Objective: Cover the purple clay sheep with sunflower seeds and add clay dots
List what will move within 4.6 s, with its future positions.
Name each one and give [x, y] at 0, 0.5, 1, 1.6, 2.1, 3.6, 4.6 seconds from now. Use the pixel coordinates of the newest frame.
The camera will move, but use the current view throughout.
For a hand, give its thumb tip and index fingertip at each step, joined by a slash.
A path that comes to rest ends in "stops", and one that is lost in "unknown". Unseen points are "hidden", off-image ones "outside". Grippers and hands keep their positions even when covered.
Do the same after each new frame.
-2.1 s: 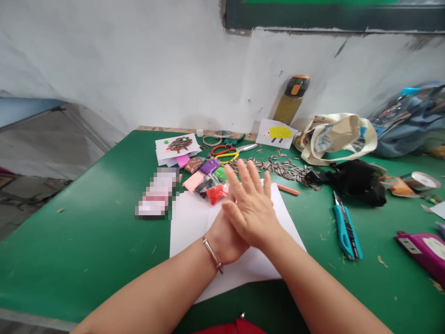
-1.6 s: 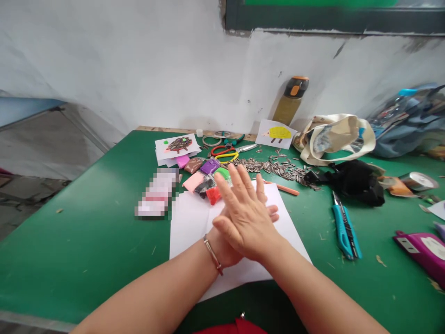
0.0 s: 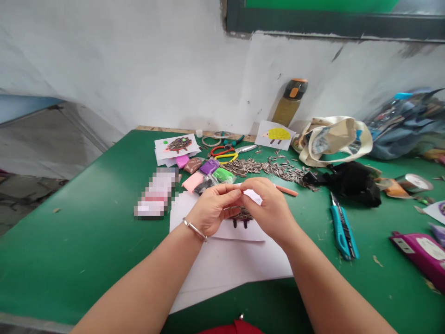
left hand: [244, 190]/[246, 190] [244, 189]/[244, 189] [245, 192]/[243, 193] [243, 190]/[242, 191] [245, 191]/[241, 194] [246, 195]/[238, 202] [242, 190]/[239, 192]

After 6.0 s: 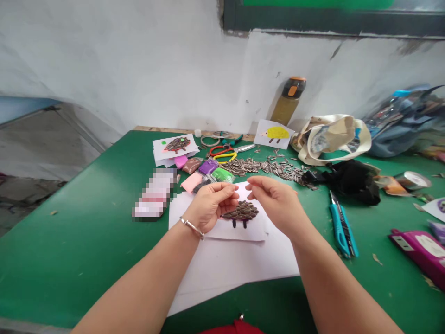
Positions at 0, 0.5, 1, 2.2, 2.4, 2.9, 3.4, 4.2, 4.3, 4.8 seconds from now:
left hand: [239, 185]/[237, 189] [237, 184]/[237, 188] [235, 183]/[235, 186] [240, 190]/[236, 199] [239, 193]/[238, 196] [238, 195]/[239, 198] [237, 195]/[238, 197] [236, 194]/[237, 202] [239, 197]/[236, 205] [240, 197]/[236, 205]
right hand: [253, 188]/[247, 188] [256, 187]/[248, 186] [255, 188]/[248, 186] [247, 197]/[244, 204] [251, 197]/[247, 196] [254, 199]/[250, 198] [254, 200]/[251, 200] [254, 200]/[254, 208] [253, 202]/[256, 209] [253, 202]/[257, 210]

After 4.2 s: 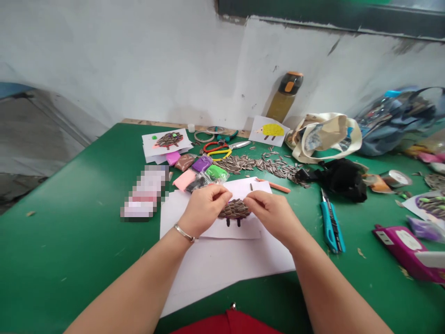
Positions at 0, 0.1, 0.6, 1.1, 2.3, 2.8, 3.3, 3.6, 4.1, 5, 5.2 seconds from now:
right hand: [248, 200]/[248, 208] [247, 201]/[249, 208] [247, 202]/[251, 209] [249, 197]/[250, 207] [246, 204]/[241, 206] [247, 206]/[240, 207] [247, 203]/[236, 205] [246, 204]/[242, 207] [248, 205]/[240, 211] stops

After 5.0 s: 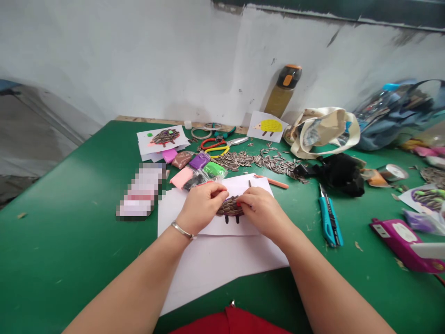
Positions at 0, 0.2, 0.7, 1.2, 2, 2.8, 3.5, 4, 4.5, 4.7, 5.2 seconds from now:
left hand: [227, 192]/[230, 196] [227, 193]/[229, 197] [227, 194]/[230, 197] [227, 194]/[229, 197] [238, 192]/[232, 207] [226, 186]/[222, 203] [224, 189]/[221, 205] [226, 198]/[221, 207] [225, 215]/[226, 213] [225, 214]/[226, 214] [224, 211]/[226, 215]
right hand: [244, 201]/[236, 206] [243, 202]/[235, 207] [243, 202]/[240, 208] [245, 203]/[238, 208] [245, 198]/[239, 198] [255, 192]/[248, 188] [246, 197]/[243, 200] [248, 197]/[241, 199] [246, 197]/[244, 203] [248, 199]/[243, 205] [250, 200]/[241, 202]

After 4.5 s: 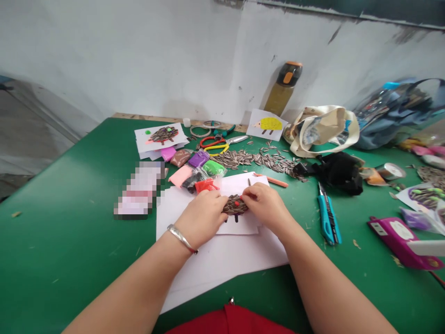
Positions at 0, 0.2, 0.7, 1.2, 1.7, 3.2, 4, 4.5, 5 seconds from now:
bag of green clay: [214, 168] [214, 168] [214, 168] [214, 168] [214, 168] [225, 184] [227, 188] stops
left hand: [224, 213]/[225, 212] [224, 213]/[225, 213] [223, 210]/[225, 214] [225, 211]/[224, 214] [222, 198]/[219, 200] [227, 190]/[224, 182] [231, 191]/[224, 186] stops
right hand: [245, 196]/[243, 201] [247, 197]/[243, 203] [249, 198]/[240, 201] [250, 197]/[242, 199] [250, 194]/[244, 200] [242, 183]/[240, 175] [241, 186]/[240, 188] [244, 187]/[242, 193] [244, 187]/[234, 186]

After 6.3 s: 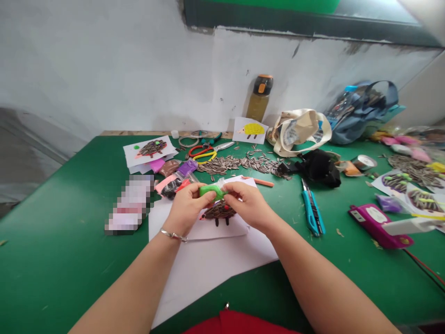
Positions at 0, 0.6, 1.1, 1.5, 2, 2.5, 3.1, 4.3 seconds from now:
left hand: [219, 193]/[212, 191] [219, 193]/[214, 192] [219, 193]/[214, 192] [216, 190]/[210, 191] [209, 189]/[207, 188] [208, 194]/[203, 180] [222, 192]/[229, 193] [223, 193]/[229, 204]
right hand: [227, 197]/[220, 196] [226, 197]/[229, 201] [226, 198]/[235, 201] [229, 199]/[236, 199] [237, 184]/[237, 183] [236, 183]/[234, 189] [224, 196]/[218, 193] [219, 200]/[208, 199]

